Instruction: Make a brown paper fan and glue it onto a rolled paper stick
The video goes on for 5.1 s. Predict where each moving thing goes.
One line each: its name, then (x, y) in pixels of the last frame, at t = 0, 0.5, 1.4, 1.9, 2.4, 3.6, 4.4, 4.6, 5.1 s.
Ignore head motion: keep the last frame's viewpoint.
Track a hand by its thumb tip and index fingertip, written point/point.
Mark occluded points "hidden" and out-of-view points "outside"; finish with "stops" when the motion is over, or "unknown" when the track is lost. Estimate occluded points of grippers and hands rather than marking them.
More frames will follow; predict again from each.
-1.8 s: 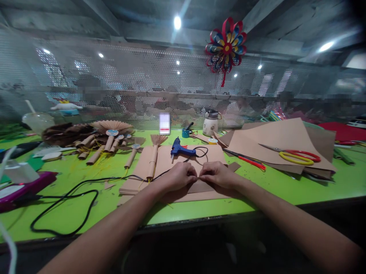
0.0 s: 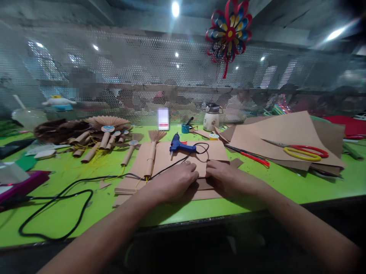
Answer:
small folded brown paper piece: (202, 183) (202, 182) (201, 175) (202, 175) (201, 177) (199, 185) (201, 184) (202, 184) (201, 179)
left hand: (196, 184)/(193, 186) (194, 176)/(196, 179) (199, 172)/(200, 176) (196, 170)/(192, 180) (197, 172)/(196, 178) (197, 180)/(186, 182) (197, 178)/(195, 182) (197, 177)/(192, 183) (193, 178)/(192, 182)
right hand: (212, 181)/(211, 183) (209, 178)/(208, 181) (206, 170)/(205, 170) (207, 168)/(207, 174) (206, 173)/(205, 176) (204, 182)/(206, 186) (207, 181)/(213, 186) (208, 181)/(214, 185) (209, 174)/(216, 177)

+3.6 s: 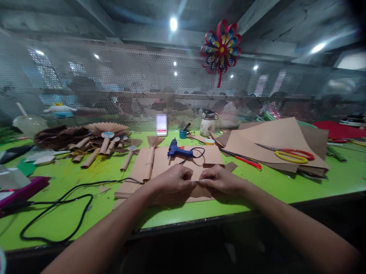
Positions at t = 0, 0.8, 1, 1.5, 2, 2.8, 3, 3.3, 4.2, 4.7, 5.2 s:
small folded brown paper piece: (196, 187) (198, 186) (198, 186) (198, 182) (210, 182) (200, 185) (198, 186) stops
left hand: (194, 183)/(184, 184) (194, 181)/(192, 185) (194, 180)/(189, 186) (190, 180)/(189, 185) (201, 181)/(194, 188) (198, 173)/(197, 179) (195, 178)/(196, 182) (195, 180)/(195, 184) (190, 182)/(191, 186) (186, 183)/(188, 186) (190, 184)/(187, 187)
right hand: (200, 184)/(202, 189) (203, 183)/(208, 188) (203, 183)/(210, 187) (205, 177)/(212, 180) (210, 182)/(200, 171) (203, 178)/(203, 182) (202, 179)/(203, 183) (198, 180)/(201, 183) (203, 180)/(201, 183) (208, 181)/(206, 184) (207, 184)/(207, 186)

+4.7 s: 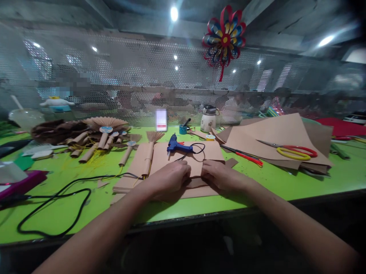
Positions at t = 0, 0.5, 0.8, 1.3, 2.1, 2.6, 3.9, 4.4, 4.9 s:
small folded brown paper piece: (196, 182) (196, 182) (198, 183) (199, 182) (196, 177) (198, 175) (197, 177) (196, 172) (196, 173)
left hand: (185, 179)/(187, 182) (189, 180)/(186, 183) (190, 186)/(190, 187) (192, 184)/(189, 186) (197, 172)/(192, 180) (198, 171)/(192, 182) (199, 172)/(197, 182) (195, 164)/(193, 174) (195, 165)/(192, 174)
right hand: (208, 177)/(205, 180) (206, 180)/(207, 182) (206, 181)/(207, 184) (207, 181)/(209, 184) (205, 173)/(198, 166) (203, 169)/(204, 176) (202, 174)/(202, 178) (205, 170)/(203, 175) (203, 171)/(203, 176)

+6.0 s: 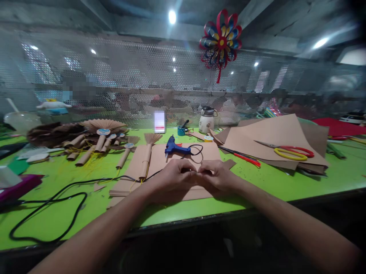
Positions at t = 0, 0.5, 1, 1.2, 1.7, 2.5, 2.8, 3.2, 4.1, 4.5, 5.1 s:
small folded brown paper piece: (196, 177) (193, 175) (195, 169) (205, 178) (193, 173) (192, 183) (193, 183) (192, 184) (195, 183) stops
left hand: (193, 174)/(196, 178) (189, 171)/(183, 174) (188, 168)/(184, 171) (194, 170)/(192, 174) (194, 161)/(197, 166) (186, 174)/(187, 178) (187, 177)/(185, 181) (188, 179)/(188, 182) (188, 183)/(184, 186) (190, 184)/(186, 185) (189, 189)/(188, 192)
right hand: (199, 175)/(200, 179) (201, 173)/(201, 178) (208, 162)/(201, 160) (209, 175)/(199, 165) (200, 173)/(197, 177) (197, 179)/(197, 180) (198, 178)/(198, 181) (195, 180)/(196, 181) (205, 180)/(203, 183) (206, 181)/(202, 184) (200, 185)/(204, 191)

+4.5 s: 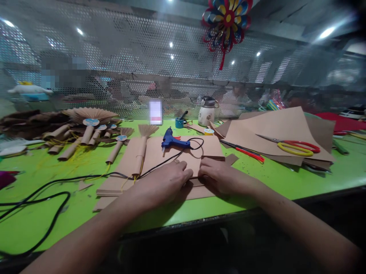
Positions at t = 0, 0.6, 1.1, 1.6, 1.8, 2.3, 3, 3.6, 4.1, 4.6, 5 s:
small folded brown paper piece: (195, 182) (196, 181) (197, 182) (194, 184) (193, 178) (196, 176) (195, 179) (193, 178) (194, 180) (195, 180) (205, 180)
left hand: (189, 182)/(185, 183) (188, 187)/(187, 190) (190, 183)/(187, 185) (194, 180)/(185, 182) (192, 175)/(186, 177) (195, 171)/(190, 180) (198, 177)/(186, 183) (188, 175)/(183, 180) (185, 178)/(181, 182) (189, 179)/(187, 183) (198, 179)/(194, 183)
right hand: (206, 179)/(203, 182) (200, 183)/(205, 189) (204, 178)/(205, 183) (199, 177)/(200, 181) (198, 173)/(198, 177) (201, 171)/(199, 175) (200, 176)/(201, 180) (205, 176)/(204, 178) (204, 178)/(204, 180) (203, 176)/(204, 180) (211, 181)/(199, 170)

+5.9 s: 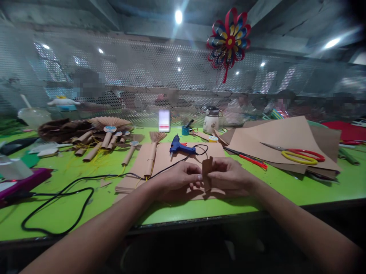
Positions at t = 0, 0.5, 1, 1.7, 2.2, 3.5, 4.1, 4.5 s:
small folded brown paper piece: (206, 173) (203, 181) (202, 183) (199, 182) (199, 182) (202, 183) (203, 180) (201, 178)
left hand: (208, 180)/(209, 183) (200, 173)/(199, 178) (201, 179)/(199, 185) (197, 178)/(198, 181) (196, 178)/(196, 184) (195, 188)/(192, 191) (201, 174)/(192, 185) (201, 177)/(194, 187)
right hand: (208, 178)/(207, 176) (206, 178)/(205, 181) (203, 181)/(204, 182) (205, 181)/(206, 183) (206, 180)/(205, 183) (212, 185)/(215, 189) (210, 182)/(210, 187) (204, 181)/(202, 176)

